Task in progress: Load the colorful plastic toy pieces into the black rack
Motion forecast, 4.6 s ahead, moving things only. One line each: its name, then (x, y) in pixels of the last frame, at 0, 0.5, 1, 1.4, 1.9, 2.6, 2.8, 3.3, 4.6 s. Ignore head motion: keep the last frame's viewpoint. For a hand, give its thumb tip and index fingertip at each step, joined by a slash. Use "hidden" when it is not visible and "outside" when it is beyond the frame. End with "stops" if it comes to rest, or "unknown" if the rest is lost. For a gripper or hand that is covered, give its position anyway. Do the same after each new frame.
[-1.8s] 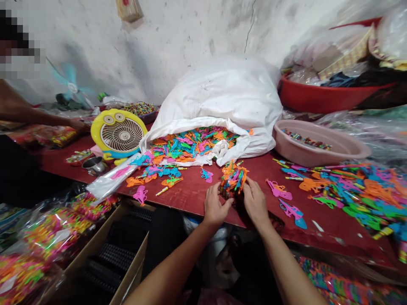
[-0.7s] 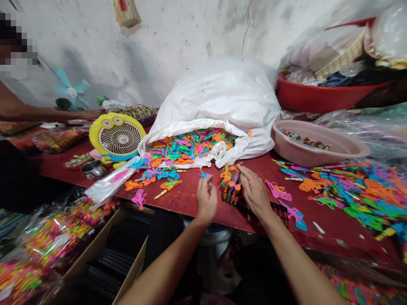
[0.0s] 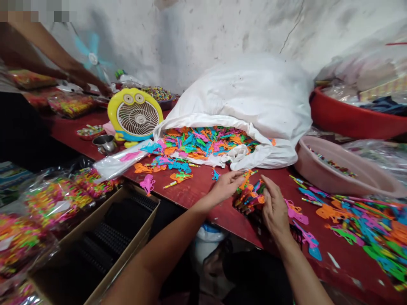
black plastic rack: (264, 213) (257, 209) (256, 209) (255, 209) (264, 224) (277, 229) (277, 229) (267, 218) (276, 219)
pink and blue toy piece: (216, 175) (216, 175) (216, 175) (216, 175) (219, 185) (237, 232) (262, 246) (296, 214) (296, 207)
left hand: (243, 179)/(245, 173) (243, 187)/(244, 191) (243, 194)/(245, 194) (235, 198)/(243, 185) (216, 189)/(222, 183) (229, 223)/(233, 227) (255, 235)/(256, 242) (242, 213)/(237, 204) (247, 212)/(241, 209)
right hand: (265, 190)/(261, 176) (263, 189)/(262, 177) (262, 189)/(261, 178) (264, 191)/(278, 176) (275, 248)/(274, 231) (231, 242)/(229, 235) (251, 250)/(243, 247) (293, 220)/(292, 222) (258, 215)/(252, 210)

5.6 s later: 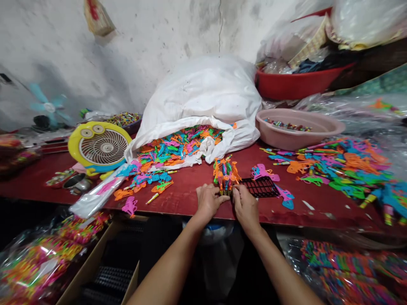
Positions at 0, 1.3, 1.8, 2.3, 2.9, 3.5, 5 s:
pink and blue toy piece: (259, 172) (258, 167) (253, 166) (255, 166) (261, 169) hidden (272, 234)
left hand: (229, 193)/(224, 196) (243, 203)/(243, 200) (243, 204)/(245, 202) (243, 204)/(245, 202) (243, 204)/(244, 202) (243, 205)/(244, 202) (261, 223)/(258, 229)
right hand: (235, 189)/(232, 190) (257, 174)/(255, 173) (256, 167)/(255, 157) (256, 168)/(254, 160) (258, 173)/(261, 168) unknown

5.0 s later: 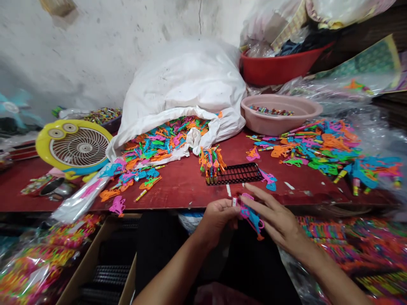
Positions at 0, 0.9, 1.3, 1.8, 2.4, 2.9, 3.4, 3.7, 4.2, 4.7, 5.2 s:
pink and blue toy piece: (251, 216) (257, 202) (255, 202) (241, 192) (230, 189) (239, 173) (235, 173) (236, 175) (240, 179) (230, 177) (222, 174)
left hand: (242, 207)/(241, 213) (245, 209)/(240, 211) (242, 212)/(241, 214) (227, 203)/(226, 199) (227, 202)/(230, 204) (208, 186)/(206, 181) (215, 189)/(213, 188) (217, 191)/(215, 192) stops
right hand: (259, 213)/(245, 199) (251, 208)/(250, 216) (250, 208)/(250, 218) (235, 199)/(235, 206) (240, 200)/(235, 193) (232, 183)/(236, 190) (227, 181)/(229, 187) (229, 185)/(231, 193) (230, 189)/(229, 193) (226, 184)/(227, 189) (225, 184)/(223, 182)

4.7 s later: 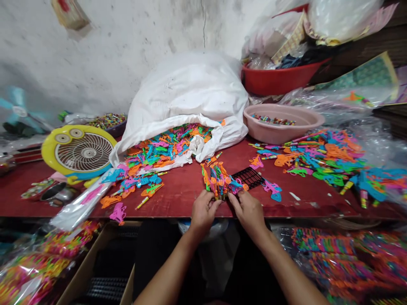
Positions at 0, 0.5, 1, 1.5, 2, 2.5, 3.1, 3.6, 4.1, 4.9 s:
black plastic rack: (239, 182) (238, 182) (238, 184) (229, 187) (228, 194) (227, 194) (230, 194) (224, 193) stops
pink and blue toy piece: (234, 186) (226, 182) hidden hidden hidden hidden hidden hidden hidden hidden
orange toy piece: hidden hidden hidden hidden hidden hidden hidden hidden (246, 187) (237, 200)
left hand: (220, 200)/(221, 201) (218, 202)/(220, 199) (238, 187)/(235, 175) (215, 178)/(218, 173) (211, 178)/(213, 174) (214, 180)/(210, 165) (215, 178)/(212, 166) (193, 192)/(190, 182) (229, 206)/(238, 208) (234, 208)/(236, 209)
right hand: (231, 193)/(231, 198) (229, 193)/(227, 191) (227, 195)/(224, 192) (226, 200)/(221, 196) (218, 205)/(214, 198) (219, 204)/(214, 198) (259, 181)/(252, 177) (268, 159)/(263, 161) (248, 204)/(238, 196) (247, 227)/(240, 217)

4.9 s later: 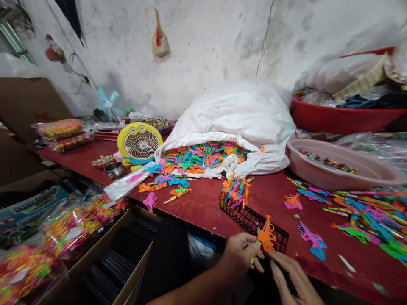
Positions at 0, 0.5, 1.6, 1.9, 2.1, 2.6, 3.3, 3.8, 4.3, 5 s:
black plastic rack: (253, 222) (253, 222) (250, 216) (255, 209) (257, 208) (258, 209) (259, 219) stops
orange toy piece: (266, 236) (273, 241) (274, 224) (277, 215) (271, 214) (266, 214) (267, 214) (258, 220) (254, 210) (250, 204)
left hand: (263, 243)/(263, 245) (263, 258)/(265, 249) (230, 210)/(226, 203) (238, 220)/(235, 211) (238, 219)/(235, 208) (245, 222)/(242, 216) (230, 217)/(231, 215) stops
right hand: (275, 272)/(269, 256) (266, 262)/(265, 257) (263, 232)/(266, 232) (267, 223)/(271, 228) (265, 223)/(267, 224) (261, 226)/(261, 221) (255, 221)/(258, 220) (249, 228)/(250, 224) (250, 220)/(248, 223) (247, 220)/(245, 217)

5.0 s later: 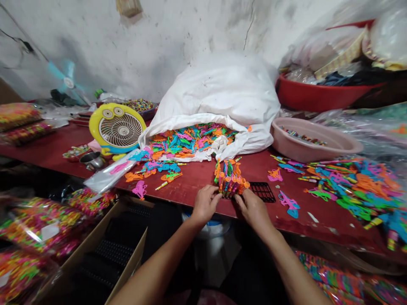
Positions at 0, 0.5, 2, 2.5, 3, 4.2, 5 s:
black plastic rack: (248, 191) (250, 192) (243, 189) (234, 193) (235, 194) (227, 194) (219, 197)
left hand: (220, 195)/(221, 193) (248, 187)/(248, 180) (235, 185)/(238, 176) (213, 184)/(208, 175) (218, 183)/(215, 186) (217, 189)/(211, 177) (221, 183)/(227, 179)
right hand: (237, 195)/(235, 193) (234, 194)/(231, 192) (231, 194)/(232, 194) (226, 203)/(223, 200) (227, 201)/(223, 200) (233, 210)/(225, 205) (334, 186)/(329, 183)

